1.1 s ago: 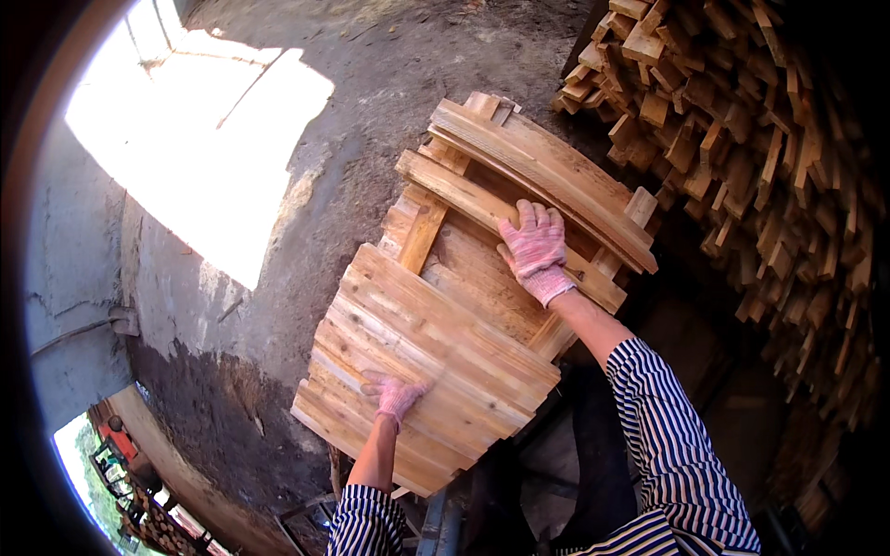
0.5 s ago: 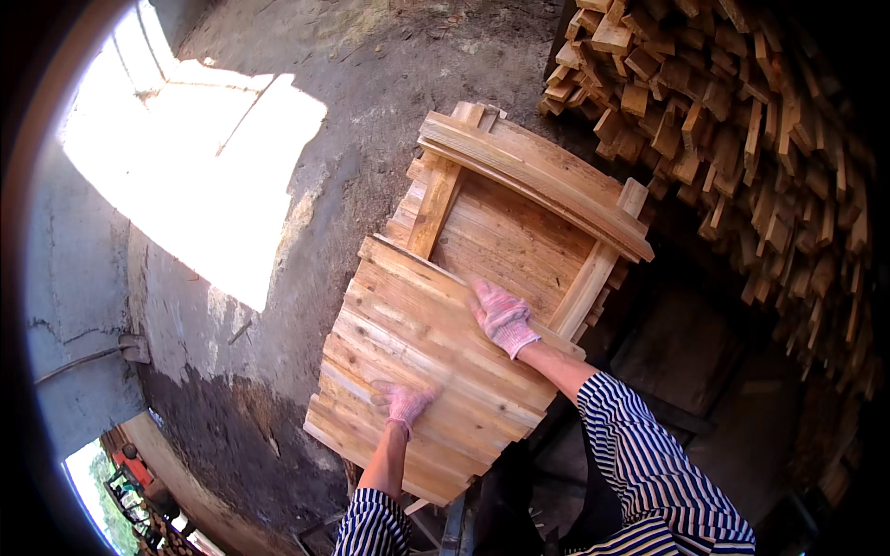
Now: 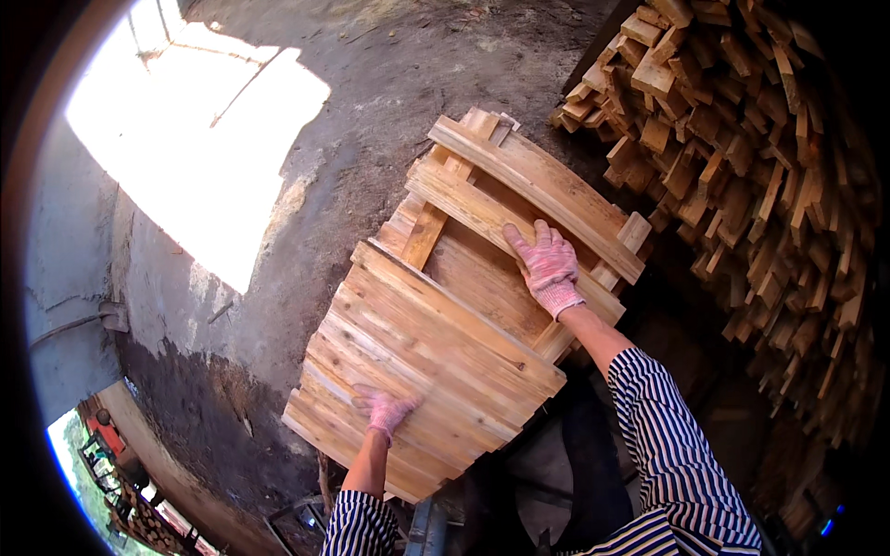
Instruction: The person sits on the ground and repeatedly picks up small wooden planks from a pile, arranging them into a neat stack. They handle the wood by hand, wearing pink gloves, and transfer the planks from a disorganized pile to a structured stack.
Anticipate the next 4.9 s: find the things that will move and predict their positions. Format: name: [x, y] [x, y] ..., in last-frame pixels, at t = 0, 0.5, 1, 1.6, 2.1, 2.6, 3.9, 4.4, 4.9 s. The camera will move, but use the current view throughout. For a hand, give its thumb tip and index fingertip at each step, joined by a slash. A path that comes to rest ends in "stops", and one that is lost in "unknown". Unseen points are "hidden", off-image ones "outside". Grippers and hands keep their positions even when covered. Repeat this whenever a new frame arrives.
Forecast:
wooden plank: [517, 235] [483, 252] [478, 289] hidden hidden hidden hidden hidden hidden
wooden plank: [542, 190] [542, 190] [542, 191] [496, 273] [507, 271] stops
left hand: [423, 396]/[355, 386] [423, 392]/[355, 383] [423, 397]/[356, 385] [424, 356]/[379, 344] [696, 388]/[651, 291] unknown
right hand: [524, 254]/[515, 219] [496, 287]/[488, 255] [537, 199]/[539, 177] [579, 311]/[599, 260] [810, 405]/[847, 370] unknown

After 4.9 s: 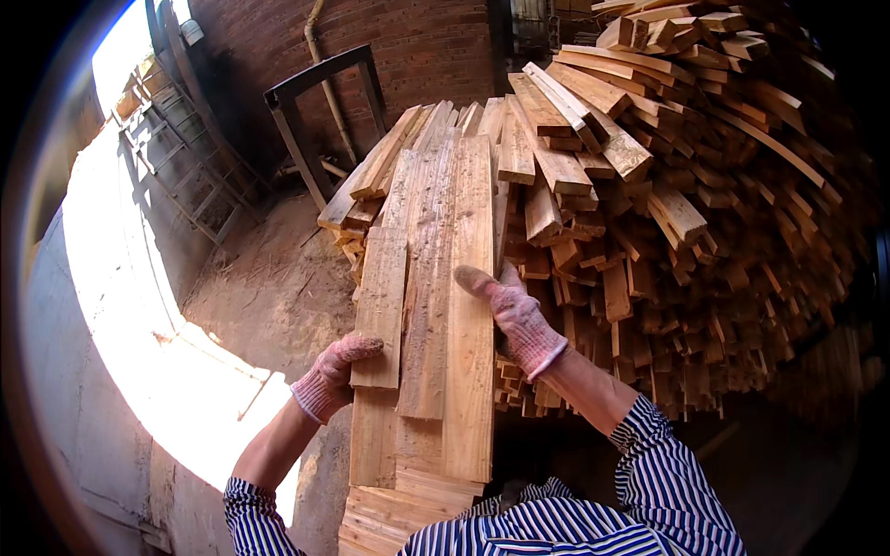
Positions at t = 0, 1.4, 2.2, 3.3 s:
bundle of wooden planks: [431, 292] [377, 516] [395, 510] [396, 527]
left hand: [361, 343]/[380, 341] [391, 530]/[379, 524] [381, 509]/[388, 509] [380, 527]/[387, 526]
right hand: [465, 280]/[474, 273] [398, 517]/[389, 489] [421, 449]/[415, 425] [417, 465]/[405, 454]

